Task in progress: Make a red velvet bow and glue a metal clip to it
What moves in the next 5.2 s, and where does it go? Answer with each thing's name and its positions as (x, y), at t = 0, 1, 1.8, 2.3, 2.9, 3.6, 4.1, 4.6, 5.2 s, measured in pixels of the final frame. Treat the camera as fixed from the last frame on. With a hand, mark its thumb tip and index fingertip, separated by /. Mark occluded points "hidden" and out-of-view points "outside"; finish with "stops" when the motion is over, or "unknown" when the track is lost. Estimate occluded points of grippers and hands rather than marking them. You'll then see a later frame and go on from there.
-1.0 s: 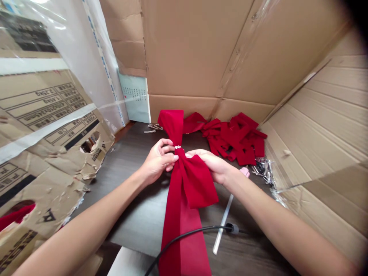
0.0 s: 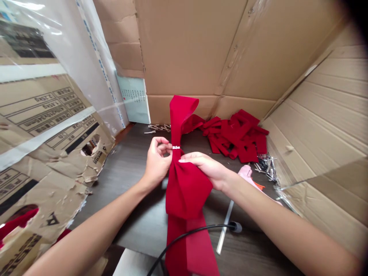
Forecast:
red velvet bow with metal clip: (177, 158) (185, 165) (188, 165) (180, 158) (179, 159) (183, 160) (181, 155) (183, 158) (187, 162)
short red velvet strip: hidden hidden hidden hidden (225, 134) (199, 147) (198, 142) (196, 150) (187, 155)
left hand: (182, 153)/(167, 144) (189, 161)/(180, 157) (193, 165)/(192, 152) (185, 157)/(184, 143) (181, 158)/(182, 139) (186, 163)/(187, 140) (187, 162)/(185, 137) (191, 165)/(190, 140) (195, 173)/(193, 144)
right hand: (178, 164)/(180, 165) (180, 151)/(182, 154) (192, 145)/(196, 135) (227, 152)/(222, 153) (233, 132)/(228, 132) (204, 149)/(204, 138) (207, 143)/(214, 137) (199, 155)/(206, 148) (189, 159)/(189, 158)

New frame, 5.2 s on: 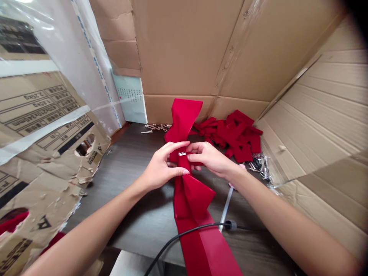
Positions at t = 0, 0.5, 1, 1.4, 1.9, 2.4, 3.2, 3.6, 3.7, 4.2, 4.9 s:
short red velvet strip: (184, 155) (184, 156) (180, 157) (181, 155) (180, 155) (177, 155) (179, 155) (175, 154) (176, 154) (178, 156) (177, 157)
left hand: (192, 173)/(190, 144) (192, 172)/(190, 145) (191, 172)/(186, 142) (188, 164)/(183, 150) (183, 155)/(179, 154) (186, 155)/(178, 154) (181, 154)/(180, 154) (186, 159)/(183, 148) (187, 161)/(185, 148) (190, 168)/(188, 147) (188, 165)/(186, 148)
right hand: (186, 160)/(186, 158) (185, 159)/(184, 159) (181, 158)/(182, 158) (187, 153)/(182, 155) (185, 154)/(179, 154) (179, 160)/(178, 158) (184, 156)/(185, 151) (185, 154)/(187, 148) stops

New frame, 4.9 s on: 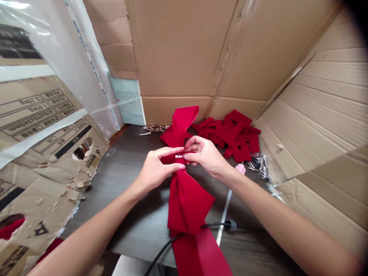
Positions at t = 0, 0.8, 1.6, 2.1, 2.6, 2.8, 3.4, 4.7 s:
short red velvet strip: (175, 159) (177, 157) (176, 160) (177, 162) (173, 159) (175, 152) (176, 150) (183, 155)
left hand: (187, 166)/(184, 149) (186, 164)/(183, 147) (187, 169)/(186, 147) (187, 169)/(188, 147) (185, 166)/(173, 141) (188, 159)/(178, 152) (186, 159)/(181, 153) (189, 160)/(183, 162)
right hand: (182, 157)/(186, 148) (184, 160)/(188, 161) (178, 163)/(187, 168) (177, 162)/(186, 165) (177, 158)/(182, 159) (179, 154)/(183, 155) (181, 152)/(183, 157) (187, 156)/(190, 156)

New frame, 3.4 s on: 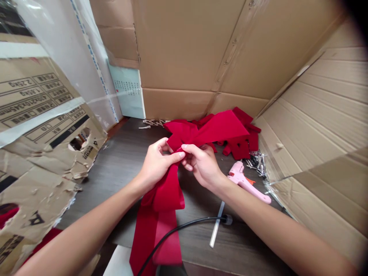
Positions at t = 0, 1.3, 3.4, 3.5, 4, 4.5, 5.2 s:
short red velvet strip: (177, 144) (183, 149) (178, 152) (178, 153) (179, 157) (179, 160) (179, 155)
left hand: (187, 154)/(181, 147) (189, 155)/(183, 156) (180, 149)/(181, 152) (181, 150)/(181, 152) (182, 159)/(184, 157) (180, 163)/(182, 153) (181, 158)/(179, 152)
right hand: (182, 146)/(184, 152) (188, 150)/(190, 150) (178, 149)/(186, 151) (177, 150)/(185, 152) (175, 153)/(187, 158) (177, 156)/(190, 162) (179, 151)/(186, 155)

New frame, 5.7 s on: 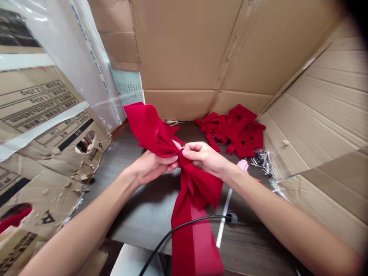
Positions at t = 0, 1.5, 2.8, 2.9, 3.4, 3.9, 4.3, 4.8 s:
red velvet bow with metal clip: (181, 157) (177, 154) (177, 153) (178, 153) (179, 155) (179, 156) (178, 152) (175, 147)
short red velvet strip: (181, 156) (178, 153) (178, 150) (178, 151) (180, 153) (180, 154) (178, 150) (175, 147)
left hand: (183, 158)/(182, 151) (178, 151)/(179, 143) (180, 148)/(177, 151) (182, 149)/(179, 150) (185, 153)/(180, 151) (185, 153)/(181, 155) (182, 151)/(183, 150) (176, 146)/(178, 145)
right hand: (182, 154)/(190, 158) (176, 152)/(184, 154) (177, 154)/(183, 153) (177, 154)/(184, 153) (177, 158)/(193, 154) (177, 159)/(193, 156) (179, 158)/(192, 151) (234, 155)/(234, 155)

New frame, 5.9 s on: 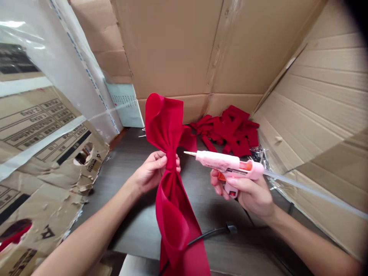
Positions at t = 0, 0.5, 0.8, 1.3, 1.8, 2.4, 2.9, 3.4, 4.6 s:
red velvet bow with metal clip: (171, 161) (176, 169) (177, 171) (177, 171) (176, 170) (175, 169) (175, 167) (174, 166) (172, 154)
short red velvet strip: (171, 161) (176, 169) (177, 171) (177, 171) (176, 170) (175, 169) (175, 167) (174, 166) (172, 154)
pink hot glue gun: (230, 166) (229, 177) (228, 179) (228, 180) (228, 182) (229, 184) (228, 184) (226, 184) (220, 165)
left hand: (167, 160)/(175, 159) (175, 168)/(182, 166) (176, 169)/(182, 168) (176, 170)/(181, 169) (175, 169)/(181, 166) (174, 169)/(180, 165) (172, 168)/(179, 163) (171, 165)/(177, 160) (171, 151)/(174, 151)
right hand: (225, 179)/(214, 175) (220, 191)/(213, 193) (220, 193)/(219, 202) (219, 195)/(223, 204) (220, 197)/(223, 203) (221, 199)/(224, 205) (222, 200)/(221, 203) (219, 198)/(221, 204) (231, 171)/(226, 166)

